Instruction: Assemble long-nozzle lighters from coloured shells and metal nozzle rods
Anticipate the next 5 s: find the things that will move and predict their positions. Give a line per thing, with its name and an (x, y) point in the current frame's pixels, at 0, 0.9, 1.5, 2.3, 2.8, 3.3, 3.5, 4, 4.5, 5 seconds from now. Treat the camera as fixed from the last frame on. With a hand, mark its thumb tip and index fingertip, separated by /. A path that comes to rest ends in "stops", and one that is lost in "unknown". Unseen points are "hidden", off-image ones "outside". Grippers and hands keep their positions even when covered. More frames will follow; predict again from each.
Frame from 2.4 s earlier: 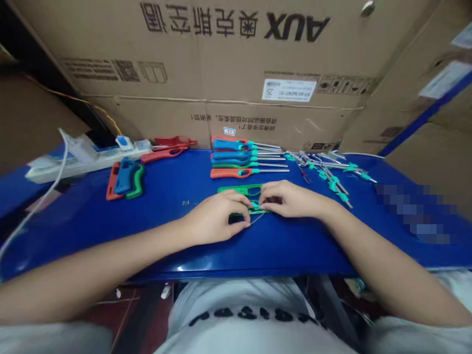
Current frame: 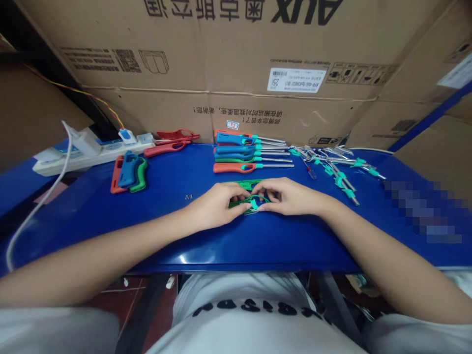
small silver igniter part: hidden hidden hidden hidden hidden hidden hidden (277, 155) (244, 180) (245, 180)
left hand: (252, 207)/(252, 201) (251, 207)/(253, 207) (248, 202)/(250, 196) (240, 211)/(251, 198) (242, 208)/(254, 197) (241, 208)/(256, 198) (241, 208)/(256, 199) (261, 190)/(262, 175) (250, 185)/(248, 186) (253, 185)/(242, 190)
right hand: (259, 210)/(253, 198) (258, 210)/(253, 206) (266, 206)/(265, 201) (358, 161)/(357, 155) (337, 161)/(340, 163) (335, 151)/(334, 151) (335, 158)/(335, 158) (279, 159)/(285, 160) (250, 203)/(253, 197) (254, 192)/(258, 194)

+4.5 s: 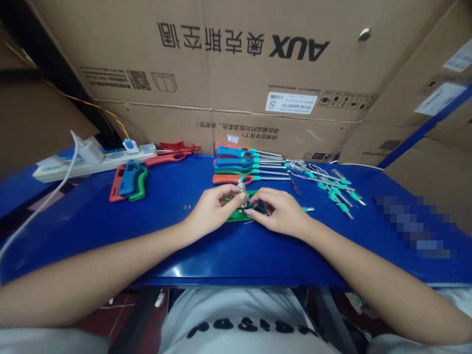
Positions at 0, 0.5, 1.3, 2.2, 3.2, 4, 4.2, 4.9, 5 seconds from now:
small silver igniter part: (243, 193) (244, 193) (248, 199) (250, 201) stops
left hand: (249, 197)/(247, 198) (251, 197)/(241, 202) (252, 203)/(249, 201) (251, 207)/(249, 203) (253, 208)/(254, 206) stops
right hand: (248, 215)/(251, 209) (252, 205)/(256, 206) (258, 198)/(259, 201) (257, 200)/(258, 202) (256, 201)/(261, 205) stops

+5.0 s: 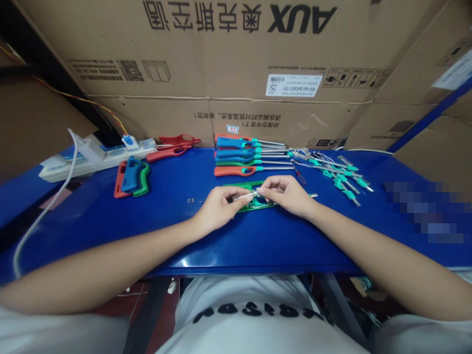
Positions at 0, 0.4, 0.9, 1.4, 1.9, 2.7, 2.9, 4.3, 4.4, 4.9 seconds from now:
small silver igniter part: (252, 194) (250, 192) (249, 192) (246, 203) (248, 204) (250, 204) (249, 204) hidden hidden hidden
left hand: (255, 198)/(254, 198) (256, 195)/(254, 193) (251, 196)/(251, 190) (246, 209)/(246, 204) (247, 205)/(247, 205) (247, 207)/(248, 207) (246, 207)/(249, 208) (249, 210)/(263, 206) stops
right hand: (256, 191)/(262, 196) (255, 184)/(263, 194) (261, 176)/(262, 188) (264, 173)/(266, 183) (256, 198)/(254, 190) (255, 199)/(254, 190) (256, 200)/(254, 190) (269, 204)/(268, 204) stops

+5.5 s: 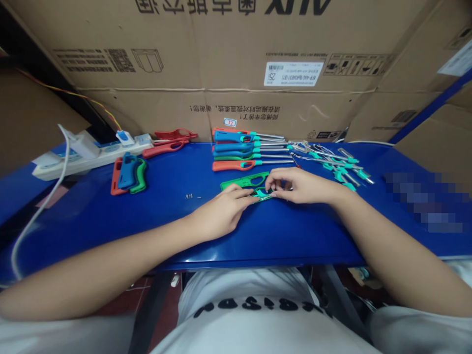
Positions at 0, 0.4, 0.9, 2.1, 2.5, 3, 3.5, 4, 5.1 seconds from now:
green shell cover half: (244, 181) (244, 181) (244, 181) (244, 181) (244, 181) (244, 181) (244, 181) (254, 178) (250, 194)
left hand: (245, 206)/(261, 199) (245, 206)/(262, 201) (245, 206)/(262, 201) (244, 206)/(262, 201) (245, 206)/(261, 202) (245, 206)/(261, 202) (245, 204)/(258, 202) (242, 190)/(251, 176) (243, 201)/(244, 196)
right hand: (273, 194)/(268, 193) (269, 195)/(270, 198) (269, 195)/(268, 200) (266, 197)/(267, 199) (268, 197)/(267, 199) (271, 196)/(269, 198) (268, 182)/(263, 181) (265, 175)/(268, 174) (263, 200)/(255, 189)

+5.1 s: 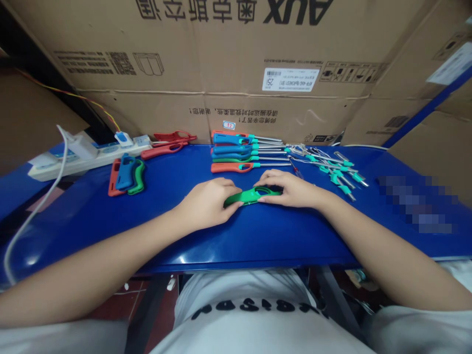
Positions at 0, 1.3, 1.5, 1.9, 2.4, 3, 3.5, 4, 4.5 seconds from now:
green lighter body with metal nozzle: (251, 201) (251, 194) (252, 193) (256, 183) (253, 187) (248, 175) (253, 184) (249, 188) (248, 192)
green shell cover half: (248, 196) (249, 191) (250, 190) (252, 181) (249, 186) (244, 175) (249, 184) (244, 187) (244, 191)
left hand: (241, 202)/(242, 198) (242, 199)/(240, 191) (242, 196)/(238, 192) (241, 189)/(241, 181) (247, 188)/(242, 190) (237, 185)/(236, 181) (244, 191)/(243, 191) (245, 193)/(236, 202) (250, 192)/(240, 206)
right hand: (261, 201)/(253, 191) (260, 198)/(257, 193) (260, 196)/(261, 194) (266, 188)/(268, 185) (264, 188)/(258, 182) (282, 173)/(279, 165) (267, 184)/(270, 181) (269, 189)/(265, 188) (270, 193)/(266, 194)

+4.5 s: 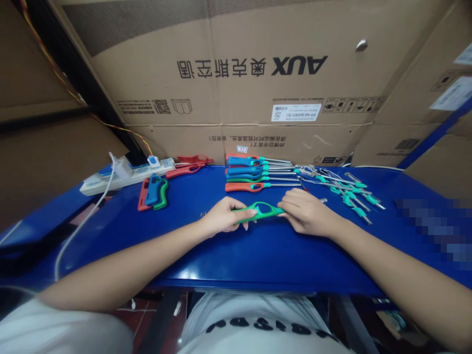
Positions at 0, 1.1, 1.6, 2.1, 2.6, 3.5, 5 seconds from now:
green lighter body with metal nozzle: (260, 210) (267, 216) (276, 224) (271, 223) (268, 224) (280, 219) (280, 219)
green shell cover half: (257, 209) (263, 215) (271, 223) (268, 223) (265, 225) (276, 219) (276, 219)
small red-handled screwdriver: (302, 185) (307, 187) (254, 187) (230, 194) (230, 201) (275, 171) (273, 175)
left hand: (263, 211)/(253, 224) (252, 223)/(250, 210) (251, 233)/(258, 225) (259, 234)/(265, 222) (263, 234)/(269, 223) (254, 200)/(253, 195) (258, 202)/(257, 205)
right hand: (281, 212)/(277, 213) (315, 192)/(321, 196) (261, 178)/(264, 179) (233, 190)/(234, 190) (236, 196)/(237, 195) (282, 158)/(281, 161) (280, 157)/(281, 162)

